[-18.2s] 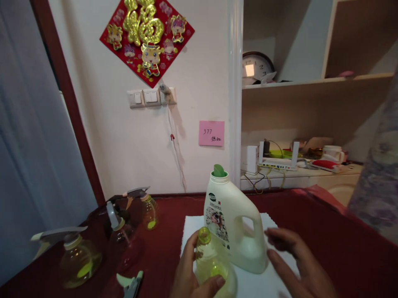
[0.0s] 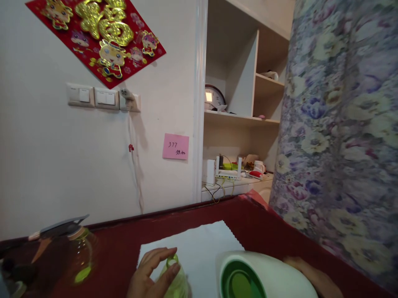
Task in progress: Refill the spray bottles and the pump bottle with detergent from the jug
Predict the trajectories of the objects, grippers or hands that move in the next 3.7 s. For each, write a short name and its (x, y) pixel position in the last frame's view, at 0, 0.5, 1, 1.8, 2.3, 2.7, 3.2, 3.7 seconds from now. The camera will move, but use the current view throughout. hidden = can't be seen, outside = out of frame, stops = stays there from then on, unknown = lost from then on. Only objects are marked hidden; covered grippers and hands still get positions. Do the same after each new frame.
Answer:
yellow ribbed spray bottle: hidden (174, 283) (174, 291) (174, 295) stops

